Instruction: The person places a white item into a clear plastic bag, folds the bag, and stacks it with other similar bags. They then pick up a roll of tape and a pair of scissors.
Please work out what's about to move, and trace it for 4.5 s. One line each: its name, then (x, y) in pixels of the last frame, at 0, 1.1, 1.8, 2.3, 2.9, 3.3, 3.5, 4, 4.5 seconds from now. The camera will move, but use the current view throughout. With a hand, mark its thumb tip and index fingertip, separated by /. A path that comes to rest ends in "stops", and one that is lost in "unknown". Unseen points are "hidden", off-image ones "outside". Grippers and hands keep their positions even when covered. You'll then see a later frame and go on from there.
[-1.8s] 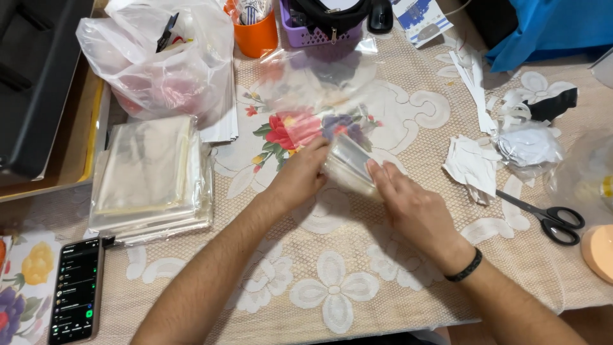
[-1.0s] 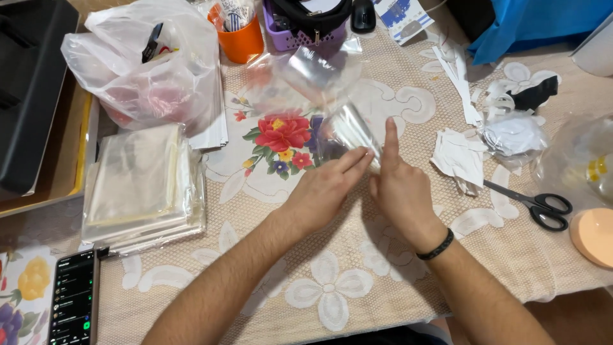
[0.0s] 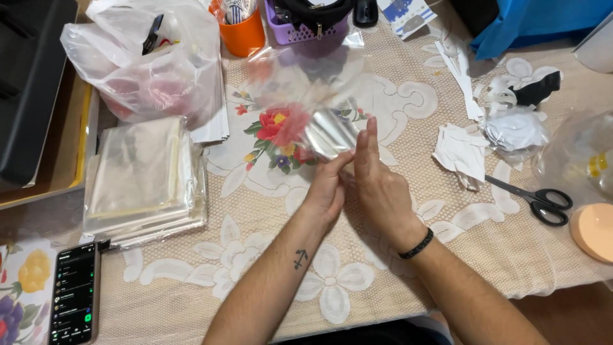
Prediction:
clear packet of folded plastic sleeves: (330, 136) (344, 165) (337, 164) (331, 157) (337, 158) (329, 166) (338, 162) (307, 107) (304, 119)
left hand: (359, 151)/(354, 144) (335, 163)/(332, 153) (324, 166)/(323, 154) (339, 193)/(343, 171) (304, 176)/(299, 149) (307, 187)/(314, 159) (292, 181)/(305, 149) (297, 137)/(303, 119) (246, 155)/(263, 118)
right hand: (361, 175)/(366, 132) (395, 163)/(376, 169) (374, 178)/(375, 185) (376, 181)/(362, 175) (380, 178)/(366, 170) (378, 178)/(373, 184) (400, 145)/(381, 141) (337, 38)/outside (300, 53)/(309, 43)

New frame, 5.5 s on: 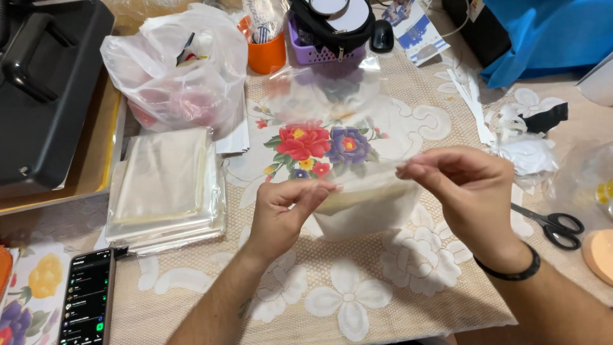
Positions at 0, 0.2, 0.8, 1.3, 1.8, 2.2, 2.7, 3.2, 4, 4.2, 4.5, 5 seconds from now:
clear packet of folded plastic sleeves: (366, 206) (370, 209) (382, 212) (354, 256) (341, 235) (342, 237) (344, 239) (335, 238) (264, 204) (264, 199) (265, 201) (272, 206)
roll of clear packing tape: (605, 182) (605, 182) (605, 182) (605, 182) (605, 182) (605, 182) (605, 182) (605, 182) (605, 182) outside outside (341, 208)
left hand: (325, 190)/(335, 187) (332, 197)/(342, 193) (334, 223)/(341, 209) (298, 191)/(307, 194) (295, 190)/(295, 181) (297, 211)/(302, 208) (313, 244)/(314, 222) (338, 292)/(332, 232) (272, 240)/(261, 195) (273, 236)/(261, 193) (273, 238)/(263, 196) (329, 218)/(313, 179)
right hand: (409, 171)/(411, 163) (429, 220)/(417, 146) (445, 198)/(443, 193) (381, 178)/(382, 173) (360, 179)/(356, 172) (363, 188)/(358, 185) (370, 203)/(363, 198) (360, 224)/(348, 206) (508, 201)/(517, 166) outside outside (378, 221)/(361, 210)

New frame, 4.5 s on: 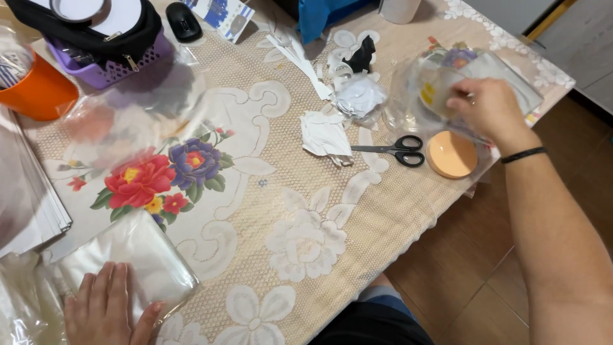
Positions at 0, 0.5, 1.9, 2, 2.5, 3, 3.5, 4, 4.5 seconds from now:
clear packet of folded plastic sleeves: (126, 270) (116, 286) stops
roll of clear packing tape: (443, 94) (134, 286) (157, 301) (126, 305) (125, 304) (149, 288) (153, 290) (142, 294) (150, 291)
left hand: (158, 303)/(119, 267) (162, 280)/(127, 243) (198, 327)/(215, 314) (193, 318)/(181, 296) (193, 312)/(182, 295) (194, 310)/(203, 300) (152, 318)/(163, 264) (182, 318)/(189, 297) (203, 315)/(200, 295)
right hand: (449, 104)/(447, 93) (213, 256)/(194, 251) (205, 246)/(181, 223) (218, 231)/(203, 230) (209, 273)/(203, 273) (208, 266)/(213, 262) (218, 292)/(206, 250) (210, 270)/(204, 256) (198, 289)/(190, 275)

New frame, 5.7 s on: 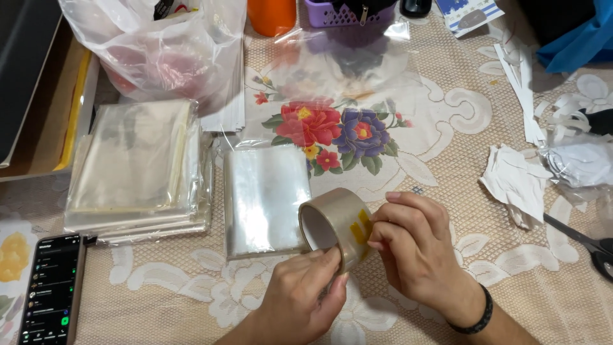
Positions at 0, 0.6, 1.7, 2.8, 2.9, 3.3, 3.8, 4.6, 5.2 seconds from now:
roll of clear packing tape: (336, 228) (362, 258) (365, 257) (365, 257) (365, 257) (365, 257) (363, 262) (339, 255) (325, 240)
short yellow tape strip: (366, 222) (429, 210) (282, 71) hidden hidden hidden hidden hidden hidden
short yellow tape strip: (357, 233) hidden hidden hidden hidden hidden hidden (394, 321) (366, 288)
left hand: (344, 274)/(346, 248) (360, 298)/(384, 281) (282, 71)/(282, 62) (260, 4)/outside (261, 5)/outside (254, 14)/outside (385, 333)/(375, 282) (353, 318)/(345, 315) (349, 299)/(333, 294)
right hand: (379, 240)/(378, 237) (437, 221)/(437, 210) (384, 210)/(394, 200) (418, 190)/(422, 178) (417, 192)/(421, 179) (422, 189)/(425, 179) (404, 245)/(386, 218) (406, 313)/(399, 303) (391, 291)/(389, 289)

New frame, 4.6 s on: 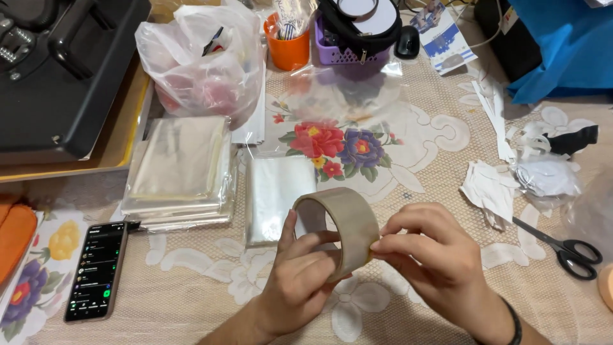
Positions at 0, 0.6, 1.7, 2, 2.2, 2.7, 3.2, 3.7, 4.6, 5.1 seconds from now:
roll of clear packing tape: (336, 232) (326, 222) (284, 226) (287, 230) (288, 233) (292, 240) (309, 237) (320, 250) (311, 240) (309, 237)
short yellow tape strip: (371, 253) (355, 242) (308, 92) hidden hidden hidden hidden hidden hidden hidden
left hand: (345, 269)/(339, 267) (342, 256)/(331, 254) (302, 254)/(285, 229) unknown
right hand: (380, 251)/(376, 245) (372, 244)/(372, 246) (309, 87)/(311, 88) (297, 48)/(296, 51) (296, 43)/(297, 43) (291, 41)/(285, 32) (313, 245)/(310, 227) (335, 280)/(339, 267) (351, 242)/(353, 240) (334, 253)/(335, 248)

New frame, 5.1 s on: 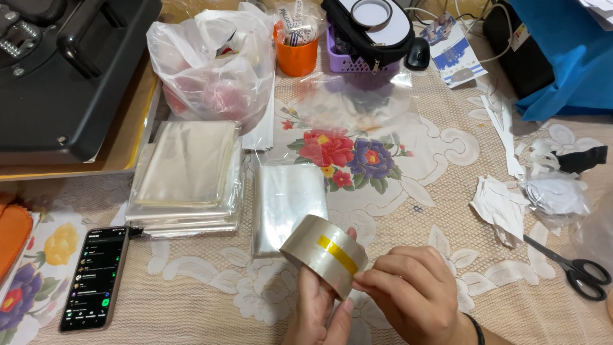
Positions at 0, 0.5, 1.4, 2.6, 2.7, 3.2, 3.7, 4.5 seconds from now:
roll of clear packing tape: (324, 255) (327, 255) (345, 286) (338, 289) (338, 289) (338, 289) (338, 289) (354, 280)
long yellow tape strip: (338, 255) (342, 253) (411, 235) hidden hidden hidden hidden hidden
left hand: (351, 301)/(325, 237) (354, 305)/(329, 239) (363, 324)/(365, 287) (310, 62)/(318, 38) (307, 58)/(310, 30) (302, 48)/(312, 38) (301, 55)/(301, 38) (356, 274)/(359, 259)
right hand: (363, 282)/(363, 276) (371, 267)/(370, 263) (415, 238)/(419, 239) (393, 208)/(398, 198) (396, 208)/(399, 199) (398, 211)/(401, 203) (399, 211)/(401, 203) (363, 295)/(365, 245)

